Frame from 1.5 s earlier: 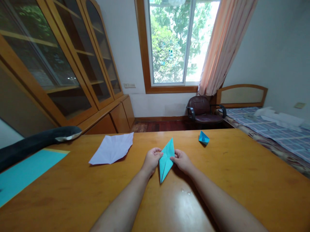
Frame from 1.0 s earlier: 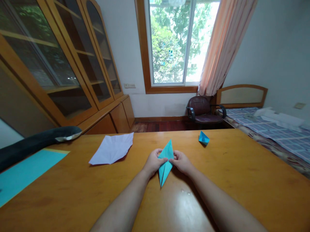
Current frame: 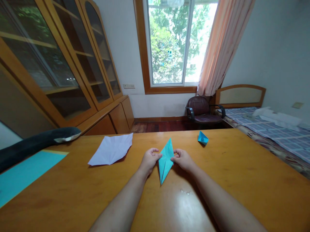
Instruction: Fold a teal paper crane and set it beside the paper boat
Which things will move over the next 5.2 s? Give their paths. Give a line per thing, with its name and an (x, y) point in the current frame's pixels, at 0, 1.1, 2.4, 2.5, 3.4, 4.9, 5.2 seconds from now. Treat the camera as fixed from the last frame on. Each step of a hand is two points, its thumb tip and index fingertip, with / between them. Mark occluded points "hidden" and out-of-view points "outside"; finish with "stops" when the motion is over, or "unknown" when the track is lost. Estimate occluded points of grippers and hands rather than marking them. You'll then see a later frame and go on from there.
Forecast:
left hand: (164, 155)/(158, 152) (168, 165)/(170, 167) (169, 164)/(168, 166) (169, 163)/(167, 166) (165, 159)/(161, 163) stops
right hand: (171, 160)/(170, 156) (176, 157)/(172, 158) (169, 162)/(169, 166) (169, 162)/(169, 166) (171, 160)/(174, 162) (170, 163)/(167, 165) (177, 162)/(174, 165)

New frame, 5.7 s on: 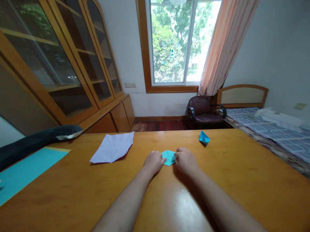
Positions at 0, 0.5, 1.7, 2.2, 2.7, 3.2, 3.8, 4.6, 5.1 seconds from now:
teal folded paper crane: (169, 157) (167, 155) (164, 158) (165, 158) (166, 157) (166, 158) (166, 154) (168, 150) (173, 145)
left hand: (166, 159)/(161, 161) (164, 157)/(162, 160) (159, 162)/(160, 162) (160, 162)/(162, 166) (166, 161)/(167, 163) (164, 162)/(165, 160) (163, 159)/(163, 157) (167, 154)/(167, 151) (160, 150)/(160, 147)
right hand: (177, 158)/(176, 161) (169, 165)/(167, 168) (173, 162)/(167, 161) (171, 163)/(167, 165) (169, 162)/(166, 164) (170, 161)/(167, 162) (173, 152)/(176, 152) (167, 154)/(165, 154) (178, 150)/(173, 147)

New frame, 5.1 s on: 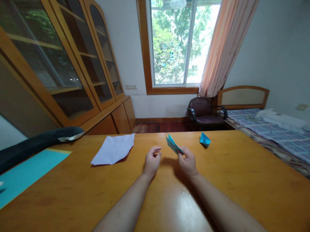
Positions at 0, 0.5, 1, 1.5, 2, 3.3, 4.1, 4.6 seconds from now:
teal folded paper crane: (174, 147) (167, 156) stops
left hand: (161, 152)/(161, 148) (158, 156)/(162, 148) (168, 166)/(171, 161) (168, 165)/(166, 166) (169, 167)/(165, 167) (167, 161)/(162, 163) (164, 162)/(160, 164) (163, 161)/(161, 163)
right hand: (179, 152)/(174, 149) (172, 159)/(170, 160) (171, 163)/(169, 163) (172, 163)/(171, 166) (171, 165)/(172, 168) (172, 161)/(174, 164) stops

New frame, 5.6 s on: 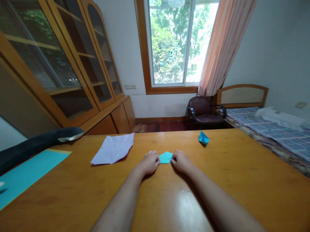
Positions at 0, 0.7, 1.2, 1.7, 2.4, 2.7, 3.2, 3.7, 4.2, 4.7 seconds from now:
left hand: (159, 161)/(159, 164) (167, 163)/(165, 167) unknown
right hand: (171, 160)/(173, 162) (172, 160)/(173, 162) (173, 165)/(173, 168) (182, 161)/(181, 163) (176, 162)/(174, 164) (173, 160)/(173, 162) (170, 161)/(169, 163) (170, 160)/(168, 162) (171, 158)/(170, 162) (172, 156)/(172, 160)

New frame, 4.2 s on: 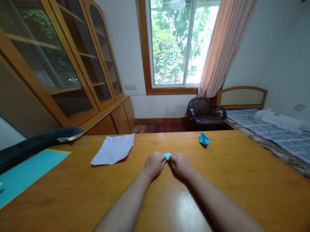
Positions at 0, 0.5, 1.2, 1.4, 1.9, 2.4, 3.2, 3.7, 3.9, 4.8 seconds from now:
teal folded paper crane: (168, 156) (168, 157) (168, 157) (167, 157) (167, 157) (167, 157) (168, 152) (171, 151) (171, 150) (171, 166)
left hand: (166, 161)/(165, 163) (165, 158)/(165, 160) (164, 156)/(165, 155) (164, 156)/(165, 155) (164, 157)/(165, 158) (165, 158)/(164, 161) (158, 154)/(159, 157) (165, 160)/(165, 162) (169, 161)/(168, 163) (170, 169)/(175, 170)
right hand: (171, 160)/(171, 163) (172, 157)/(172, 162) (172, 157)/(170, 157) (172, 157)/(170, 157) (172, 157)/(172, 160) (171, 158)/(173, 162) (179, 152)/(177, 149) (169, 161)/(165, 156) (171, 158)/(166, 157) (173, 162)/(170, 161)

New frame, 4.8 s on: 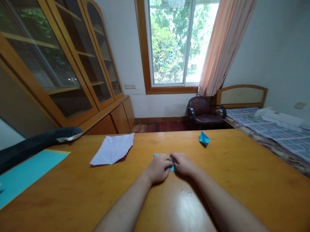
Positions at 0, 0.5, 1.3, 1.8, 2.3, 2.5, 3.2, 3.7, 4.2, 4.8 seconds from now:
teal folded paper crane: (171, 166) (171, 165) (168, 158) stops
left hand: (170, 168)/(175, 169) (170, 167)/(173, 168) (169, 166)/(169, 164) (169, 163)/(167, 166) (168, 162)/(165, 165) (168, 160)/(164, 164) (165, 160)/(162, 162) (165, 161)/(165, 162) (165, 162)/(168, 164) (159, 162)/(163, 164)
right hand: (173, 161)/(170, 161) (172, 160)/(172, 163) (172, 163)/(168, 164) (170, 163)/(170, 165) (170, 161)/(173, 165) (170, 160)/(173, 164) (173, 160)/(175, 162) (174, 159)/(174, 162) (173, 162)/(169, 165) (181, 163)/(180, 164)

